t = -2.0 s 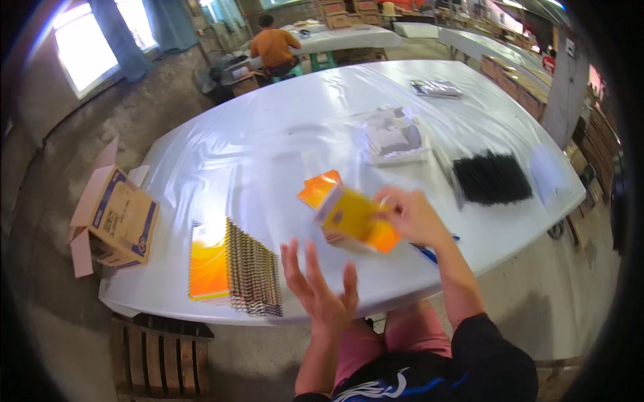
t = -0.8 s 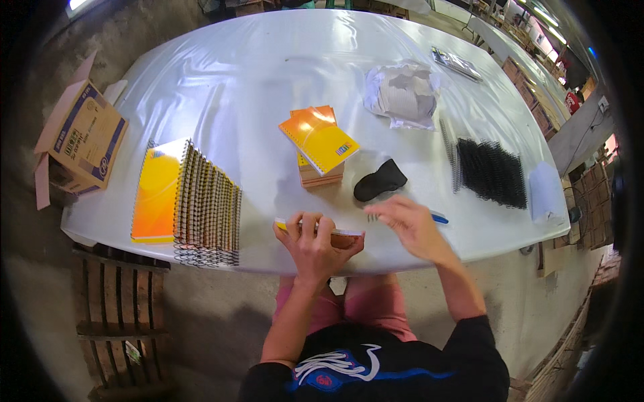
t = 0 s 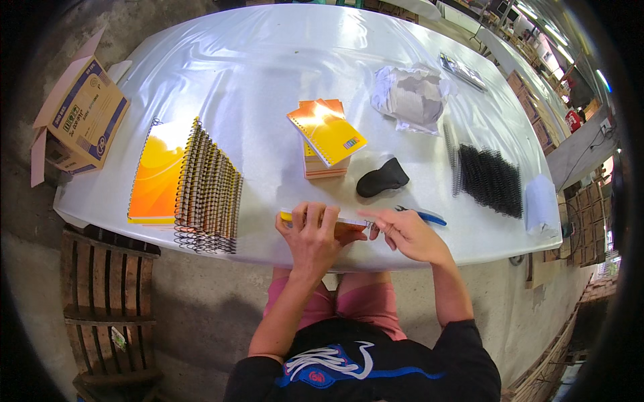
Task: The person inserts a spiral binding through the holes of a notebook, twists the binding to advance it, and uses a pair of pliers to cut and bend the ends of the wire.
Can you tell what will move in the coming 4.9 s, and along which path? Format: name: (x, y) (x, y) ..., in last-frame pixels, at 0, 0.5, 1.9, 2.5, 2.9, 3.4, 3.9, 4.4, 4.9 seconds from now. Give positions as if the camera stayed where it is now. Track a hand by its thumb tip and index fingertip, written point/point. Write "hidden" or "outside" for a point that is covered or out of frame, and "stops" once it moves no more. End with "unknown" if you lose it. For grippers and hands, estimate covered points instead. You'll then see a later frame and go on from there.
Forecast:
yellow-orange notebook: (324, 224) (324, 223) (333, 233) (333, 227) (329, 227) (333, 222) (339, 230) (338, 231) (333, 225)
black spiral coil: (376, 227) (377, 231) (373, 239) (381, 239) (371, 242) (346, 218) (369, 227) (377, 244) (373, 242)
black rubber pad: (382, 179) (382, 179) (400, 236) (361, 220) (347, 216) (358, 197) (398, 183) (368, 221) (358, 229)
left hand: (360, 230)/(335, 219) (356, 233)/(334, 222) (354, 241)/(330, 228) (350, 240)/(329, 222) (353, 237)/(326, 219) (352, 223)/(336, 212) (350, 232)/(336, 222) (353, 238)/(323, 215) (352, 239)/(313, 202)
right hand: (376, 237)/(363, 221) (374, 237)/(364, 223) (388, 232)/(376, 227) (368, 224)/(359, 219) (360, 220)/(352, 214) (365, 223)/(373, 201) (395, 207)/(401, 186) (365, 222)/(362, 214) (353, 225)/(347, 215)

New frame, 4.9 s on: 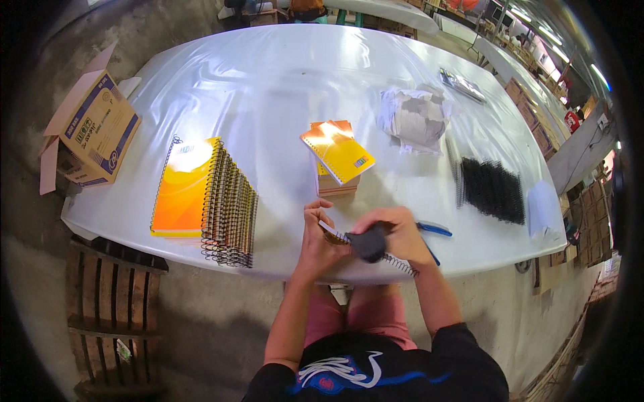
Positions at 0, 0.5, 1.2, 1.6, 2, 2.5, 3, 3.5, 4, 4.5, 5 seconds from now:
yellow-orange notebook: (344, 240) (346, 246) (360, 221) (363, 218) (360, 216) (349, 210) (361, 257) (171, 177) (190, 185) (180, 189) (180, 189)
yellow-orange notebook: (338, 152) (338, 152) (338, 152) (338, 152) (338, 152) (338, 152) (338, 152) (338, 152) (338, 152) (338, 149) (338, 194)
black spiral coil: (382, 255) (364, 248) (370, 216) (370, 212) (368, 206) (349, 205) (357, 244) (141, 158) (164, 175) (158, 182) (158, 182)
black rubber pad: (369, 242) (347, 221) (423, 188) stops
blue-handled pliers: (429, 234) (429, 234) (423, 238) (389, 255) (380, 254) (395, 258) (444, 235) stops
left hand: (363, 253)/(325, 219) (361, 254)/(325, 219) (354, 234)/(348, 217) (353, 234)/(349, 215) (342, 236)/(348, 215) (331, 228)/(320, 215) (304, 274)/(276, 246) (144, 215)/(135, 210) (156, 216)/(157, 193) outside (388, 287)/(374, 259)
right hand: (364, 239)/(358, 230) (352, 227)/(344, 218) (421, 254)/(430, 229) (374, 274)/(379, 245) (367, 272)/(367, 245) (382, 269)/(388, 238) (418, 266)/(423, 215) (203, 118)/(203, 108) (206, 129)/(199, 130) (353, 146)/(372, 135) (359, 192)/(366, 180)

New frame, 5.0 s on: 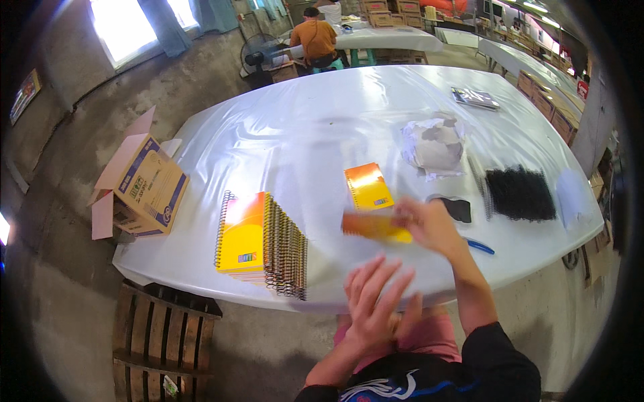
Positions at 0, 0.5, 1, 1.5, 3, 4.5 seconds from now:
yellow-orange notebook: (377, 226) (399, 262) (393, 272) (393, 269) (402, 273) (406, 272)
black spiral coil: hidden hidden hidden (444, 250) (455, 269) (448, 272)
left hand: (423, 298)/(407, 274) (430, 263)/(403, 255) (422, 268)/(403, 267) (423, 268)/(404, 267) (428, 277)/(403, 251) (433, 278)/(413, 270)
right hand: (395, 222)/(400, 210) (480, 190)/(491, 171) (494, 181)/(490, 166) (436, 256)/(429, 246) (440, 274)/(426, 261) (444, 269)/(438, 268)

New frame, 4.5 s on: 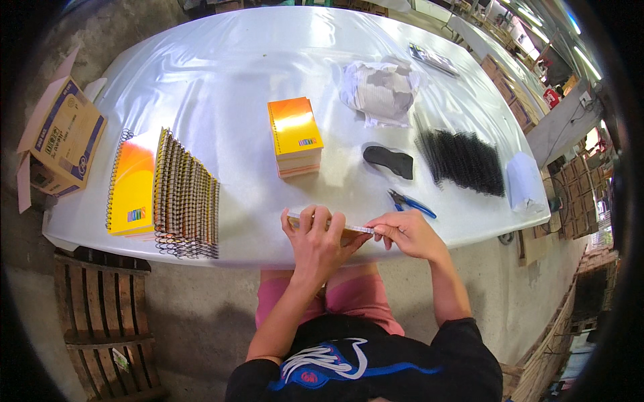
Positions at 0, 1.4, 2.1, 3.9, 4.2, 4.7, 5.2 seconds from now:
yellow-orange notebook: (330, 229) (328, 227) (341, 227) (342, 240) (342, 240) (330, 201) (322, 198)
black spiral coil: (380, 232) (371, 236) (362, 226) (354, 241) (350, 236) (335, 197) (327, 196)
black rubber pad: (388, 161) (358, 214) (340, 197) (342, 214) (352, 167) (367, 167) (367, 167)
blue-handled pliers: (410, 204) (410, 204) (410, 204) (410, 204) (410, 204) (400, 211) (340, 242)
left hand: (362, 237)/(338, 227) (349, 241)/(323, 219) (348, 230)/(304, 196) (344, 244)/(312, 211) (330, 225)/(311, 212) (319, 220)/(308, 203) (317, 222)/(306, 206)
right hand: (376, 230)/(369, 226) (365, 213)/(355, 203) (349, 204)/(339, 197) (341, 218)/(332, 208) (367, 178)/(364, 157) (390, 231)/(401, 207) (334, 258)/(328, 232)

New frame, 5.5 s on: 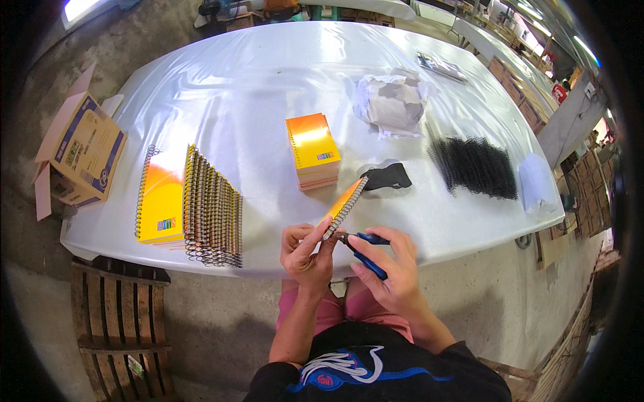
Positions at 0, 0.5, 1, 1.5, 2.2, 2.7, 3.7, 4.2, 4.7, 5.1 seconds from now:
yellow-orange notebook: (341, 207) (335, 199) (316, 239) (156, 176) (166, 193) (171, 192) (160, 196) stops
yellow-orange notebook: (313, 141) (313, 141) (313, 141) (313, 141) (313, 141) (313, 141) (328, 209) (321, 230) stops
black spiral coil: (346, 207) (340, 196) (320, 218) (174, 219) (185, 188) (191, 193) (184, 193) stops
black spiral coil: hidden hidden hidden hidden hidden hidden hidden (432, 147) (421, 181) (378, 233)
blue-handled pliers: (363, 249) (361, 258) (407, 222) stops
left hand: (337, 232)/(328, 218) (326, 227)/(315, 217) (275, 264)/(256, 251) (135, 239)/(132, 219) (129, 242)/(145, 204) (133, 239)/(144, 203) (307, 205)/(307, 194) (356, 233)/(333, 222) (355, 233)/(334, 228) (358, 236)/(336, 229)
right hand: (356, 266)/(353, 241) (361, 270)/(356, 238) (376, 240)/(373, 180) (140, 150)/(109, 130) (184, 129)/(178, 136) (190, 127)/(180, 139) (380, 189)/(385, 170) (434, 165)/(435, 156) (413, 191)/(401, 178) (369, 235)/(361, 229)

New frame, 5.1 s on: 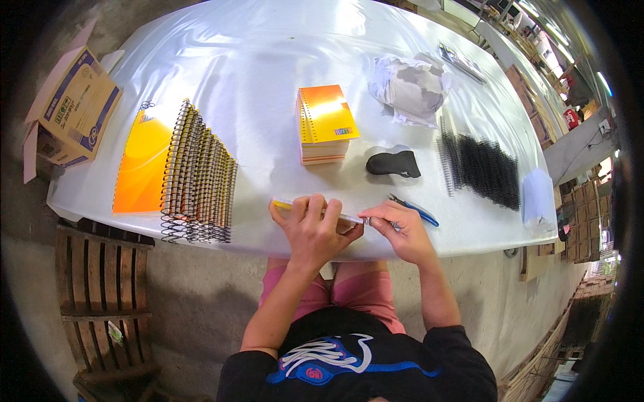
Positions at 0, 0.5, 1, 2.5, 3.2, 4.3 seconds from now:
yellow-orange notebook: (318, 214) (323, 213) (338, 224) (336, 218) (343, 194) (331, 194)
black spiral coil: (380, 222) (383, 221) (392, 238) (353, 221) (348, 187) (329, 179)
black rubber pad: (392, 164) (392, 164) (390, 160) (338, 184) (400, 159) (400, 159)
blue-handled pliers: (415, 210) (415, 210) (415, 210) (415, 210) (399, 219) (365, 248)
left hand: (358, 221)/(336, 211) (354, 222)/(338, 207) (359, 231)/(332, 215) (350, 224)/(304, 186) (321, 194)/(316, 187) (307, 201)/(285, 182)
right hand: (371, 223)/(363, 216) (376, 221)/(371, 205) (406, 171)/(397, 155) (343, 196)/(329, 186) (393, 237)/(411, 210) (353, 259)/(354, 224)

